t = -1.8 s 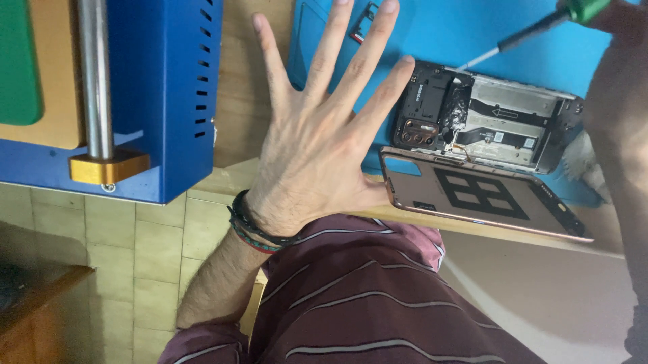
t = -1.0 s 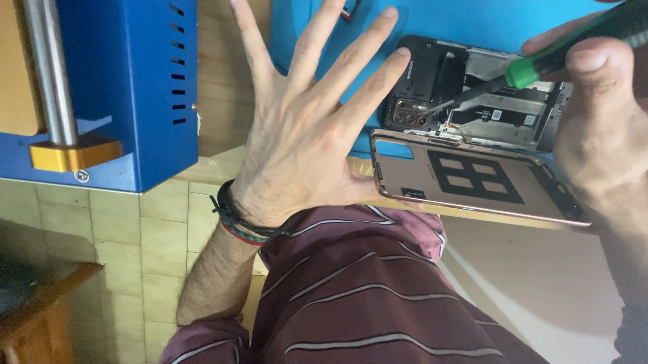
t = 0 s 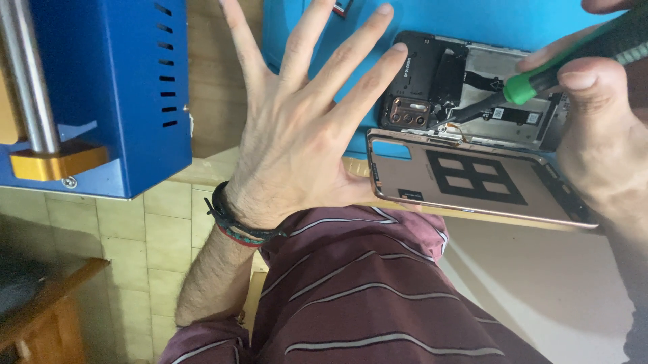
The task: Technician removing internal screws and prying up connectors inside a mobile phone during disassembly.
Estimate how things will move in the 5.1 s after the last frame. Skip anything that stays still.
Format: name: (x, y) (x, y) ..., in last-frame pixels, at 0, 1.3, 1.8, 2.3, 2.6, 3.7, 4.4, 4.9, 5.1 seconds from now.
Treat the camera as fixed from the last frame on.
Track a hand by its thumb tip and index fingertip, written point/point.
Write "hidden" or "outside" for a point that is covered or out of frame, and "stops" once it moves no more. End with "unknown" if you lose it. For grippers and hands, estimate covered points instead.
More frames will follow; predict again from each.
green and black screwdriver: (533, 84) (508, 166) (521, 148) (512, 131) (511, 127) (507, 125) (511, 115) (514, 124) (514, 126)
left hand: (415, 163)/(404, 48) (440, 206)/(407, 44) (439, 217)/(411, 43) (443, 204)/(406, 45) (439, 211)/(404, 45) stops
right hand: (580, 53)/(578, 29) (549, 211)/(534, 149) (570, 218)/(622, 179) (610, 166)/(573, 98) (626, 152)/(584, 138) (607, 149)/(582, 119) outside/(587, 95) (610, 157)/(584, 120) outside/(577, 99)

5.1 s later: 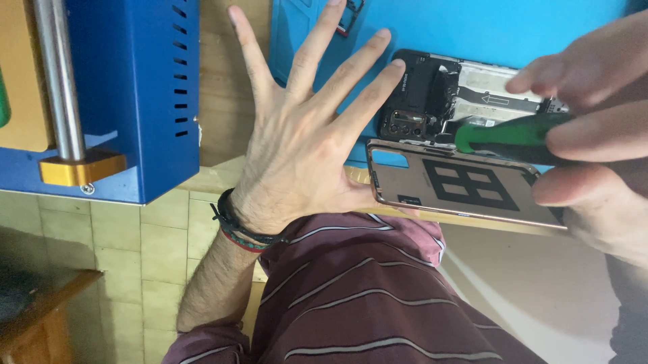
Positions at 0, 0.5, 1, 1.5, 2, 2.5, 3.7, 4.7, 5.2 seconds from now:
green and black screwdriver: (501, 139) (503, 116) (503, 120) (501, 134) (497, 117) (494, 118) hidden hidden hidden
left hand: (434, 221)/(403, 63) (434, 217)/(403, 64) (436, 212)/(403, 61) (435, 214)/(406, 62) (433, 218)/(404, 62) (433, 218)/(404, 63) (434, 199)/(407, 62) (438, 189)/(410, 43) (440, 212)/(409, 39)
right hand: (618, 163)/(556, 115) (603, 160)/(564, 101) (588, 146)/(562, 108) (573, 157)/(545, 123) (586, 160)/(547, 107) (591, 141)/(540, 93) unknown

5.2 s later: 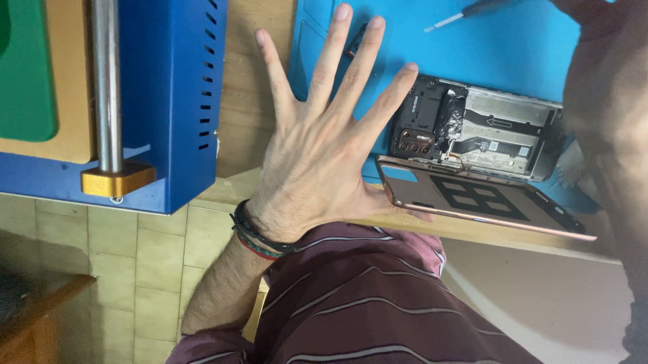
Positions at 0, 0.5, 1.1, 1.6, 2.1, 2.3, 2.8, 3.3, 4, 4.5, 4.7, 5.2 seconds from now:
green and black screwdriver: hidden (564, 121) (534, 143) (533, 151) (534, 149) (533, 151) (525, 185) (527, 168) (529, 166) (522, 150) stops
left hand: (447, 223)/(420, 61) (441, 178)/(428, 71) (443, 189)/(425, 72) (424, 165)/(422, 72) (436, 176)/(423, 73) (441, 184)/(422, 73) (446, 192)/(422, 73) (437, 196)/(421, 70) (405, 181)/(423, 71) (416, 179)/(424, 71) (442, 196)/(423, 71) (438, 185)/(424, 71)

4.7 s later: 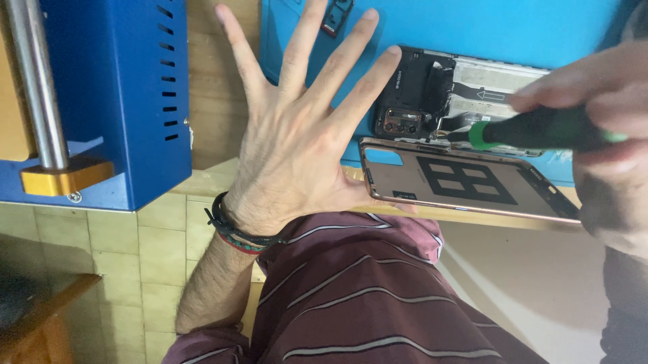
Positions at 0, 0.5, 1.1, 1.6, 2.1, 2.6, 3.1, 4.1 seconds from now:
green and black screwdriver: (516, 131) (516, 128) (516, 127) (519, 125) (510, 136) (511, 111) stops
left hand: (428, 181)/(401, 46) (423, 170)/(402, 46) (369, 125)/(398, 48) (430, 175)/(401, 46) (412, 149)/(401, 45) (417, 157)/(400, 45) (432, 188)/(402, 46) (378, 140)/(399, 46)
right hand: (611, 124)/(571, 117) (561, 198)/(595, 135) (640, 156)/(592, 122) (646, 131)/(595, 100) (549, 180)/(577, 139) (636, 130)/(582, 72) (635, 112)/(585, 66) (543, 140)/(573, 58)

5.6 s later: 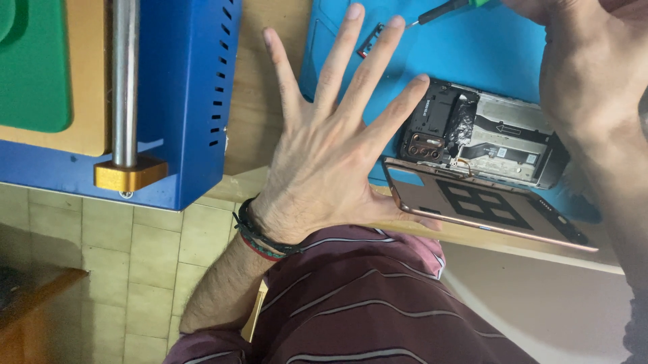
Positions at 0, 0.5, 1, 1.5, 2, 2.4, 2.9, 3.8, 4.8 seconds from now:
green and black screwdriver: hidden hidden (637, 82) (578, 115) (550, 109) (559, 103) (529, 99) (551, 108) (548, 101)
rose-gold phone back cover: (484, 205) (487, 204) (493, 201) (509, 201) stops
left hand: (453, 234)/(434, 73) (451, 234)/(434, 73) (366, 133)/(441, 71) (466, 212)/(456, 87) (466, 263)/(473, 133) (477, 265)/(462, 156) (471, 268)/(506, 135) (482, 263)/(476, 140) (480, 263)/(488, 145)

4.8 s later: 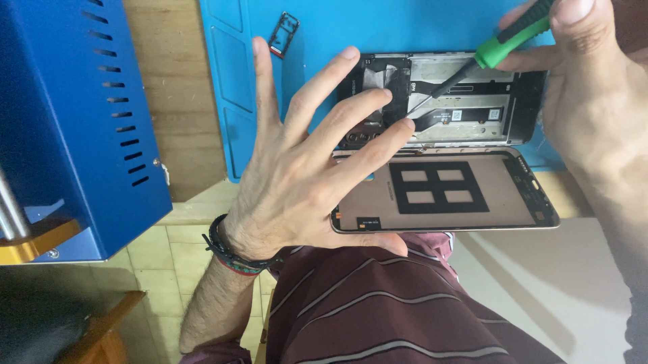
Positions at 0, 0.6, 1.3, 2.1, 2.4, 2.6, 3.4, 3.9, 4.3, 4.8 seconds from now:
green and black screwdriver: (496, 49) (497, 46) (508, 56) (508, 71) (485, 114) (484, 122) (474, 83) (488, 74) (481, 68) (482, 63)
left hand: (411, 262)/(413, 124) (416, 261)/(400, 135) (420, 258)/(401, 129) (418, 258)/(393, 132) (421, 259)/(394, 132) (424, 257)/(396, 133) (427, 257)/(392, 133) stops
right hand: outside outside (578, 26)/(544, 20) (555, 48)/(573, 9) (516, 142)/outside (484, 189)/(535, 149) (607, 99)/(566, 16) (592, 69)/(513, 7) (605, 59)/outside (610, 48)/outside

